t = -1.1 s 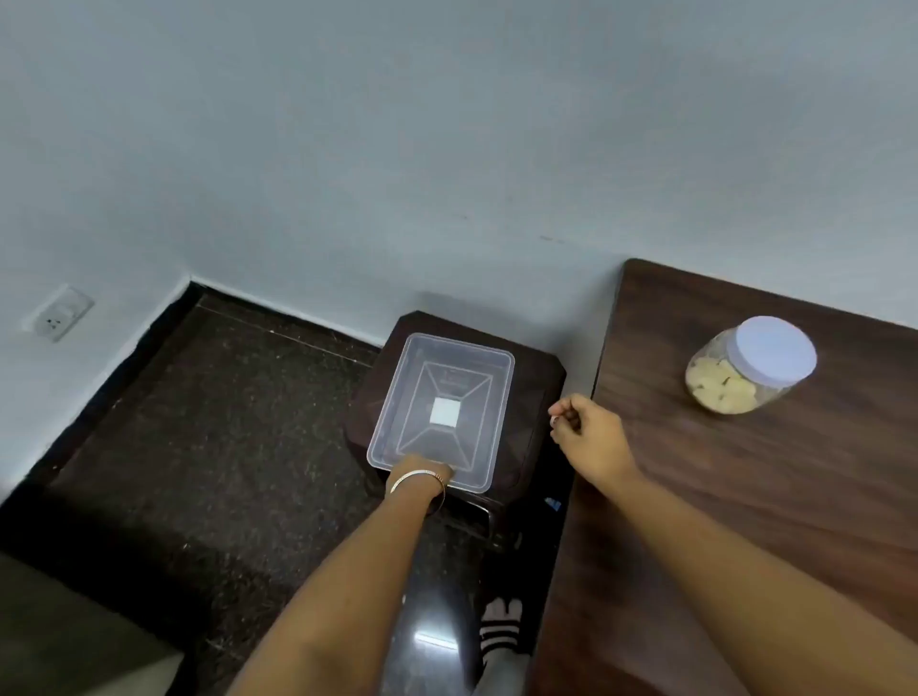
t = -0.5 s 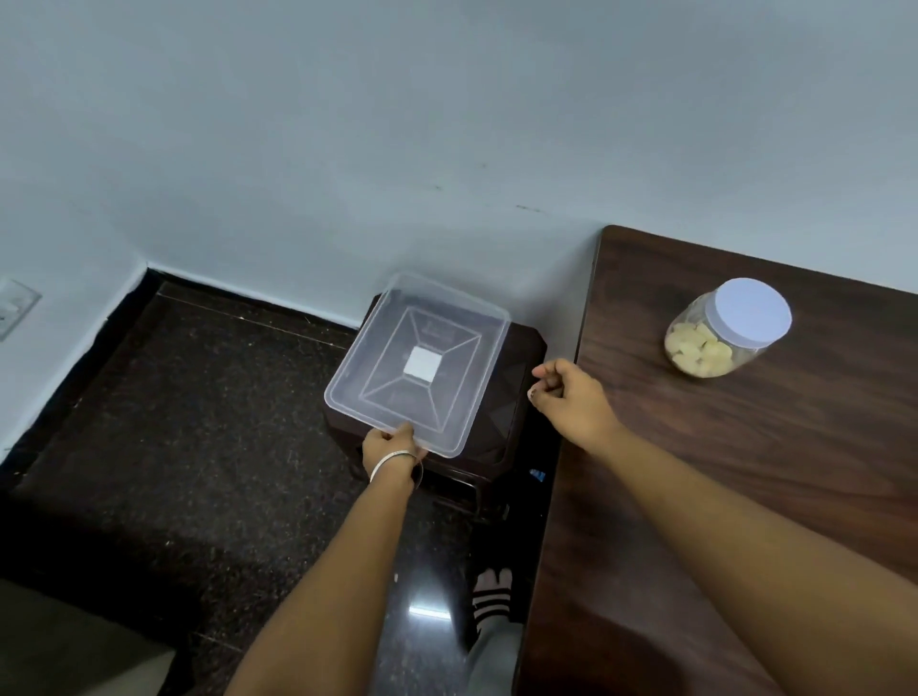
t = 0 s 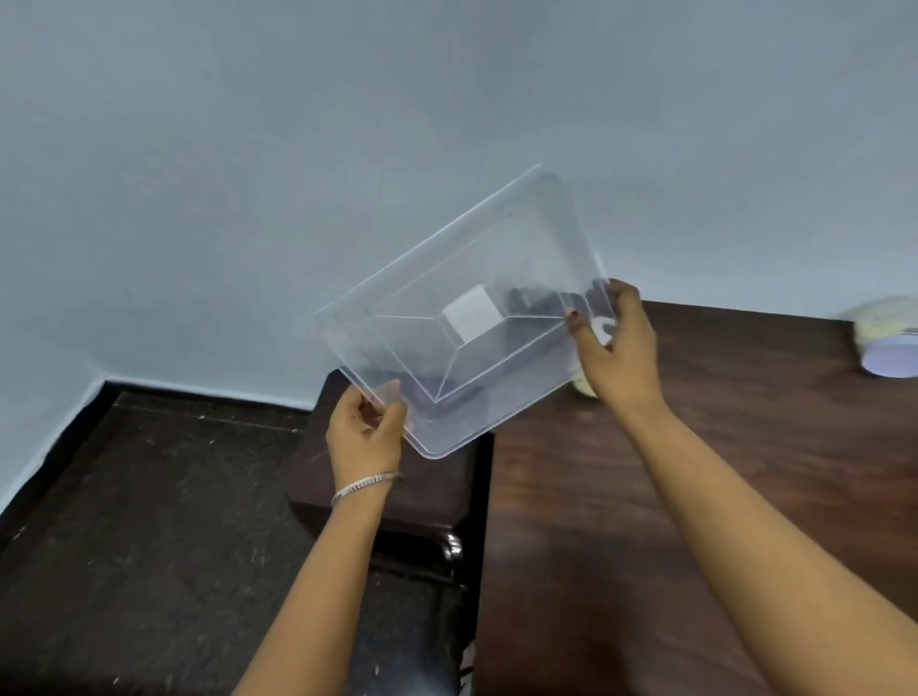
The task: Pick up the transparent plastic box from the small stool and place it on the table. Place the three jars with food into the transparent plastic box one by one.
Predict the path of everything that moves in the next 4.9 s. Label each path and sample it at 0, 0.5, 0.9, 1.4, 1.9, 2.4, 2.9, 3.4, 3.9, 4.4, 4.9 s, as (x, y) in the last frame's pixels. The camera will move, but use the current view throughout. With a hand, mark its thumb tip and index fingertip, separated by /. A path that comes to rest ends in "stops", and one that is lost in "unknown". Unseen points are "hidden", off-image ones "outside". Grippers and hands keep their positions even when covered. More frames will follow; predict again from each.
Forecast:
transparent plastic box: (468, 313) (839, 487) (851, 538) stops
white-lidded jar of yellow chips: (594, 362) (594, 362) (594, 362) (594, 362) (594, 362) (594, 362) (594, 362) (594, 362) (589, 356) (841, 428) (851, 475)
left hand: (409, 401)/(405, 395) (725, 505)/(730, 475) (752, 532)/(753, 507) outside outside outside (852, 516)/(839, 490) (711, 422)/(685, 390) (632, 348)/(576, 306) (912, 443)/(865, 373) outside/(884, 398)
right hand: (584, 315)/(608, 290) outside outside outside outside outside outside (820, 446)/(827, 402) (752, 450)/(755, 424) (899, 410)/(896, 377) outside

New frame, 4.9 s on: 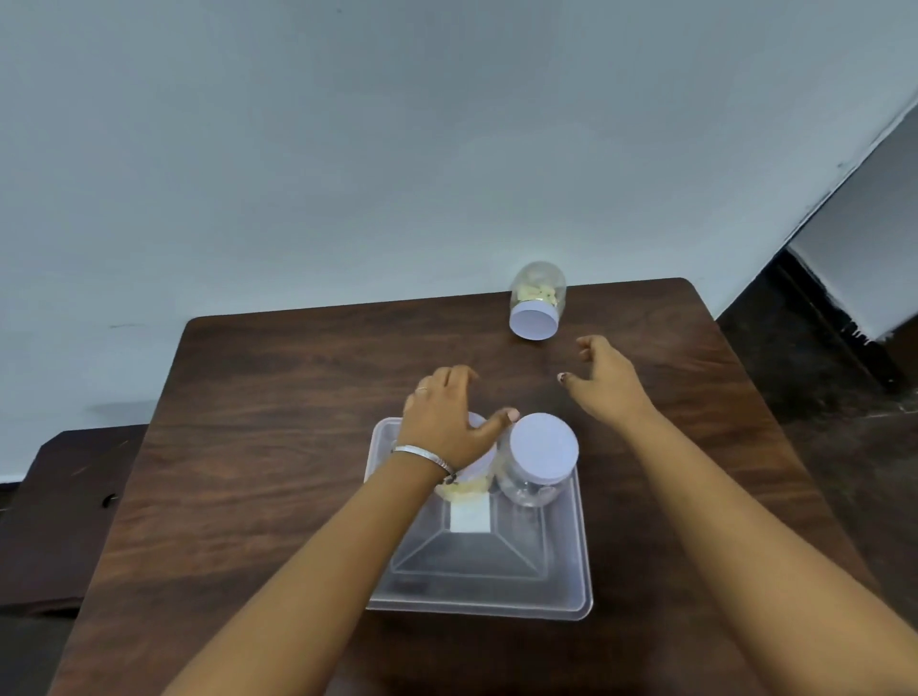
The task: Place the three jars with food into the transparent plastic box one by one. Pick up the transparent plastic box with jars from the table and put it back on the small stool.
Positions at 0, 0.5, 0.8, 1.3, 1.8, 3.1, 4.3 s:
transparent plastic box: (473, 517) (473, 517) (473, 517) (473, 517) (473, 517) (357, 493) (34, 506)
white-lidded jar of yellow chips: (468, 459) (468, 466) (468, 466) (468, 466) (468, 466) (332, 436) (28, 464)
nearly empty white-lidded jar: (536, 461) (536, 461) (536, 461) (536, 461) (536, 461) (412, 413) (93, 452)
white-lidded jar of pale snacks: (538, 301) (538, 299) (523, 309) (523, 333) (527, 546) (425, 501) (75, 515)
left hand: (509, 409)/(473, 380) (500, 392)/(469, 371) (494, 391)/(468, 374) (464, 396)/(457, 378) (421, 484)/(410, 448) (231, 546)/(229, 524) outside
right hand: (560, 373)/(580, 340) (514, 295)/(565, 302) (516, 305)/(561, 302) (518, 331)/(553, 276) (516, 571)/(526, 480) (375, 454)/(408, 449) (25, 500)/(95, 477)

